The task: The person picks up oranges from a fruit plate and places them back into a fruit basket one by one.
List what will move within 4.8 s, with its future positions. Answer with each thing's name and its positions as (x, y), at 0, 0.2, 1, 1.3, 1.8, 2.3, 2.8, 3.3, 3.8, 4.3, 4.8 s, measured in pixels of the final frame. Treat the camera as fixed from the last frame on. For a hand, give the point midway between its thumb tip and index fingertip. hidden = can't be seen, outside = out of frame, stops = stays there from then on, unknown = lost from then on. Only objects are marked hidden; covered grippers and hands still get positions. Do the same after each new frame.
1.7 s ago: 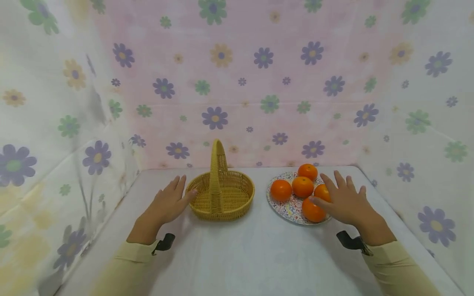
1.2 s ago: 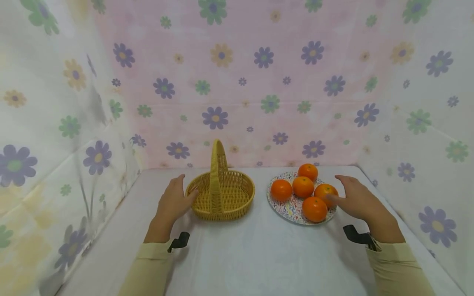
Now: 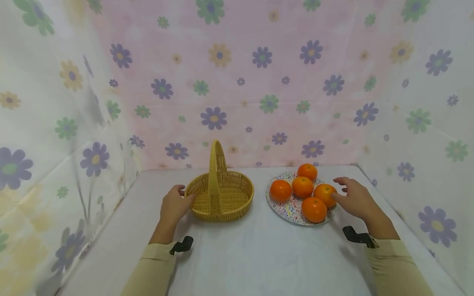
orange: (325, 196) (325, 196) (325, 196) (325, 196) (328, 192) (327, 183) (313, 176) (297, 174) (279, 174) (258, 180) (248, 185)
right hand: (327, 188) (324, 188) (321, 194) (321, 194) (324, 189) (323, 181) (309, 174) (294, 171) (274, 170) (254, 177) (244, 182)

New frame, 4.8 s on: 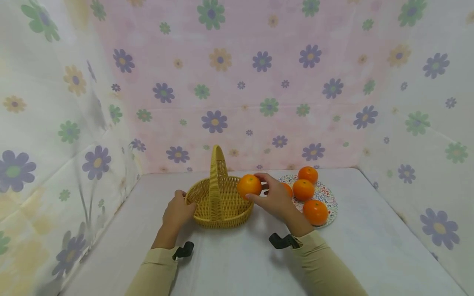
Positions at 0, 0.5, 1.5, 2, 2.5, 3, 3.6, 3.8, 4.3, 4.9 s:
orange: (249, 187) (242, 195) (239, 201) (238, 203) stops
right hand: (245, 185) (237, 193) (235, 199) (234, 202) (234, 202) (234, 201) (241, 193) (246, 189) (263, 180) (271, 183)

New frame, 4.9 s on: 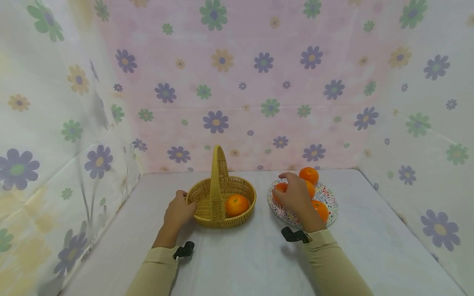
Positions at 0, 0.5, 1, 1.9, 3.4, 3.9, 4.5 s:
orange: (282, 194) (282, 194) (283, 194) (282, 193) (278, 185) (275, 183) (268, 183)
right hand: (272, 183) (274, 186) (273, 187) (271, 191) (271, 183) (269, 180) (262, 180)

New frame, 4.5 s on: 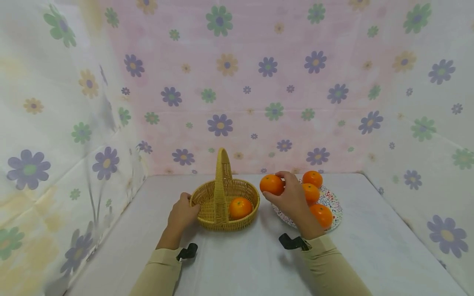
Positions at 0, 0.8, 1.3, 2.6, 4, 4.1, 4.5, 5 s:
orange: (272, 186) (258, 192) (254, 195) (246, 201) (238, 210) (237, 210) (235, 210) (230, 212)
right hand: (265, 183) (252, 190) (248, 192) (240, 199) (236, 210) stops

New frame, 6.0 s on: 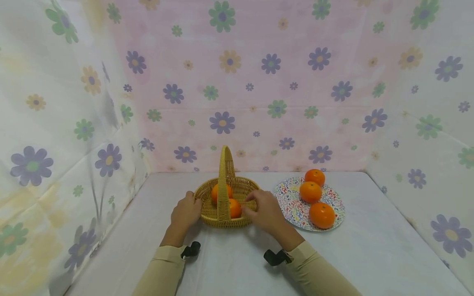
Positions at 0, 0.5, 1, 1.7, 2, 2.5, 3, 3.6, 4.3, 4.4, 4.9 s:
right hand: (239, 204) (258, 189) (279, 180) (302, 180) (306, 181) (309, 183) (308, 188) (308, 188) (308, 187) (308, 187) (306, 181)

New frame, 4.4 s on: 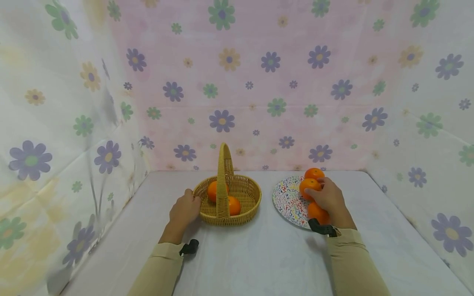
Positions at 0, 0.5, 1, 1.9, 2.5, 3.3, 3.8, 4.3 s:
orange: (310, 189) (308, 184) (300, 179) (280, 180) (265, 185) (249, 194) (245, 197) (241, 201)
right hand: (308, 186) (306, 179) (298, 174) (276, 176) (261, 182) (245, 191) (241, 195) (238, 198)

